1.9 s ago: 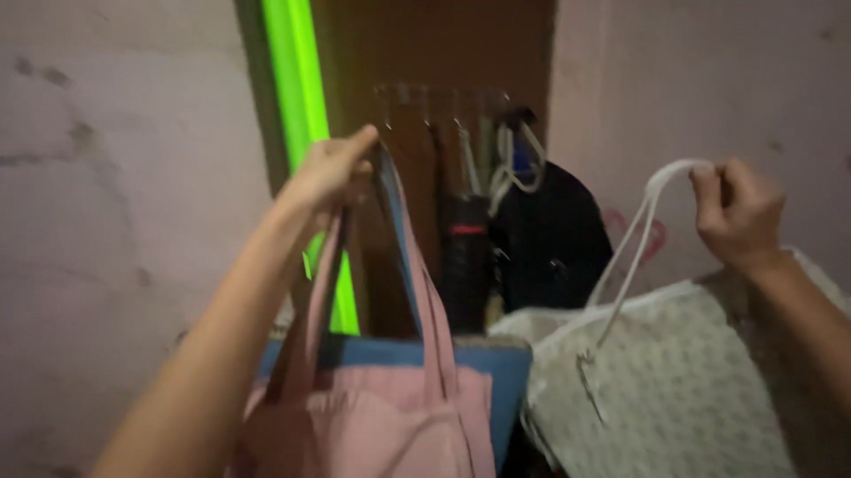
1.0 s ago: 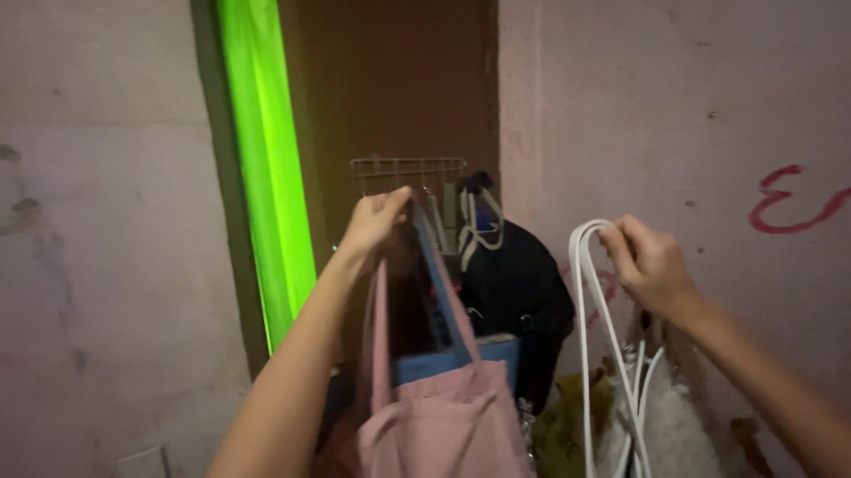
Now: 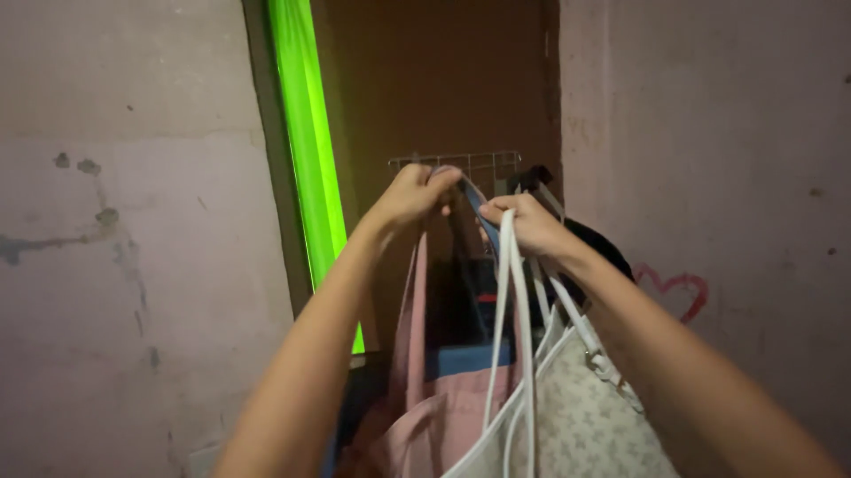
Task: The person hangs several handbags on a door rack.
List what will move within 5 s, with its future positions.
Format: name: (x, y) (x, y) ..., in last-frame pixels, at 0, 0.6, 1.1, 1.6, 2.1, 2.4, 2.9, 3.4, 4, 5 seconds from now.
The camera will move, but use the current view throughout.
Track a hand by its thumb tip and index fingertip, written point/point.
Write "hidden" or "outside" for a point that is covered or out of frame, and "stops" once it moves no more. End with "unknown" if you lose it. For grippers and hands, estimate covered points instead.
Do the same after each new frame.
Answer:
pink and blue tote bags: (439, 405) (425, 362) (408, 354) (425, 356) (448, 354) (463, 251) stops
white patterned tote bag: (578, 425) (539, 374) (514, 367) (513, 362) (538, 389) (513, 373) (475, 346) (477, 349) (473, 360) (487, 396)
left hand: (458, 174)/(453, 195) (421, 206)/(408, 194) (421, 204)/(406, 197) (415, 216)/(412, 204) (417, 219)/(412, 201) (422, 203)/(406, 219) (400, 194)/(383, 188) (400, 202)/(393, 196) (395, 208)/(390, 202) (414, 296)/(403, 253)
right hand: (482, 208)/(480, 229) (462, 212)/(459, 203) (456, 217)/(454, 209) (444, 228)/(443, 228) (463, 231)/(482, 232) (439, 191)/(443, 197) (432, 188)/(431, 176) (427, 201)/(428, 194) (432, 196)/(435, 203) (417, 269)/(405, 232)

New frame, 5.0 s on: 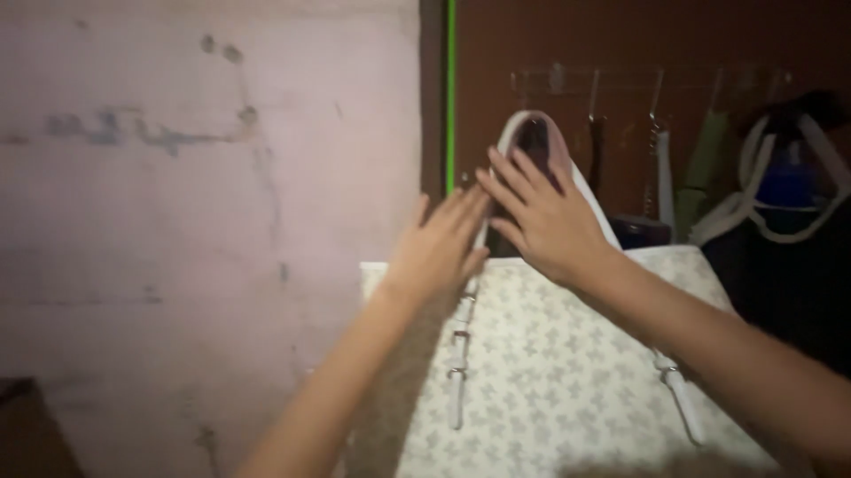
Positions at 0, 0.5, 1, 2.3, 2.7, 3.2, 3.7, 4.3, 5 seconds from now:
left hand: (486, 250)/(483, 192) (463, 252)/(457, 188) (389, 383)/(372, 292) unknown
right hand: (495, 217)/(489, 163) (494, 246)/(499, 181) (396, 376)/(418, 290) unknown

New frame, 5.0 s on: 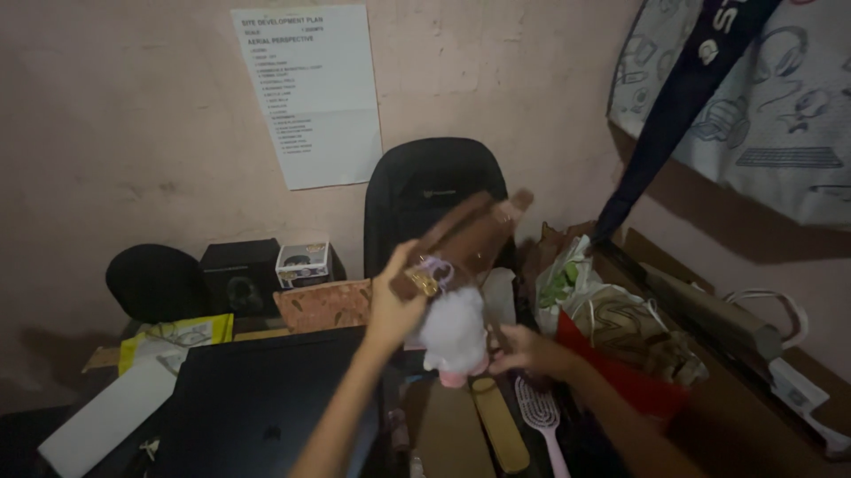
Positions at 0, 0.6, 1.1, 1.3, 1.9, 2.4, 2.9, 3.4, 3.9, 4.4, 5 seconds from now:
small pink handbag with brown strap and plush charm: (463, 252) (451, 259) (460, 341) (510, 378) (587, 398) outside outside outside outside outside hidden
left hand: (422, 284)/(420, 241) (393, 281)/(382, 251) (393, 339)/(388, 310) (448, 374)/(437, 325) (497, 408)/(508, 359) outside outside outside outside outside unknown
right hand: (488, 368)/(474, 338) (485, 349)/(484, 340) (612, 228)/(616, 238) (608, 172)/(608, 183) (829, 193)/(808, 215) outside unknown

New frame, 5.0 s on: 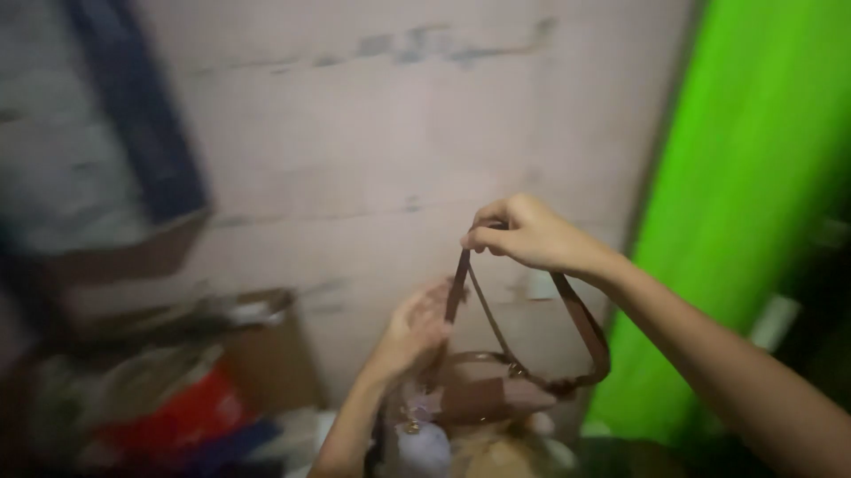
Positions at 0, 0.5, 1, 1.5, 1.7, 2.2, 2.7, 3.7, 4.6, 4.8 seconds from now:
small pink handbag with brown strap and plush charm: (485, 396) (723, 460) outside outside outside hidden hidden hidden hidden hidden
left hand: (448, 332)/(449, 285) (754, 306)/(742, 319) outside unknown
right hand: (469, 239)/(474, 248) outside/(839, 274) outside unknown

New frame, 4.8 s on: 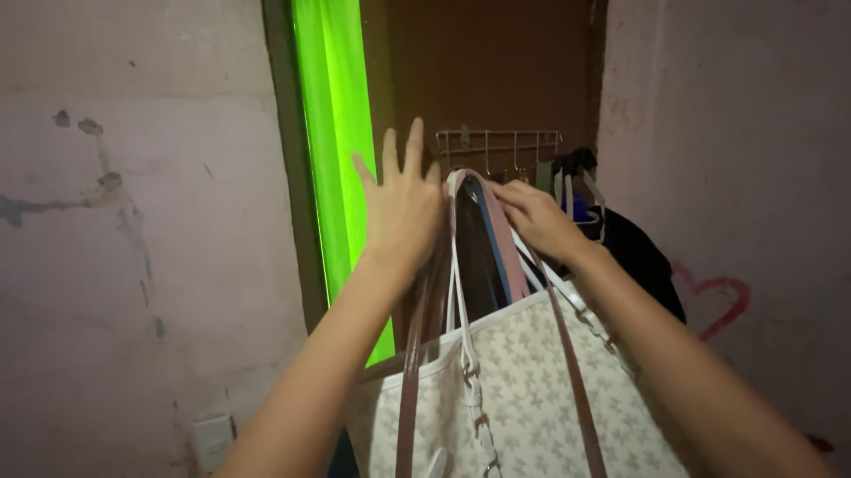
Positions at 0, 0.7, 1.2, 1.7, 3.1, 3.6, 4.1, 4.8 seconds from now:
left hand: (441, 190)/(431, 169) (477, 231)/(478, 178) (482, 254)/(477, 198) (458, 344)/(455, 264) outside outside outside outside
right hand: (499, 201)/(483, 179) (510, 198)/(501, 185) (500, 240)/(489, 242) (489, 296)/(480, 302) outside outside outside outside

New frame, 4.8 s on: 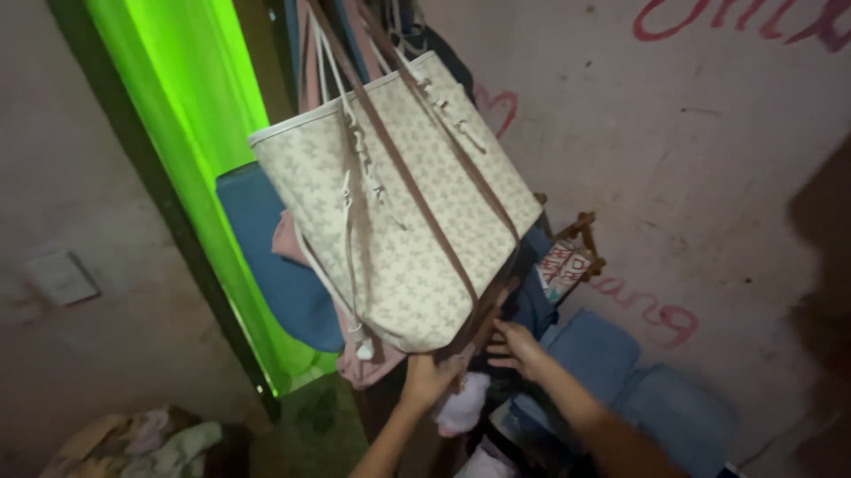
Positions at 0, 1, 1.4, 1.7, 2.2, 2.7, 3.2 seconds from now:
small pink handbag with brown strap and plush charm: (479, 332) (492, 344) (479, 361) (478, 363) (475, 363) (482, 365) (489, 362)
left hand: (460, 363)/(448, 339) (469, 362)/(461, 347) (447, 409)/(450, 379) (457, 412)/(454, 372) (466, 413)/(472, 378) (460, 416)/(462, 380) (439, 403)/(445, 386)
right hand: (496, 320)/(493, 324) (494, 336)/(509, 339) (504, 338)/(494, 337) (503, 341)/(490, 336) (508, 343)/(494, 338) stops

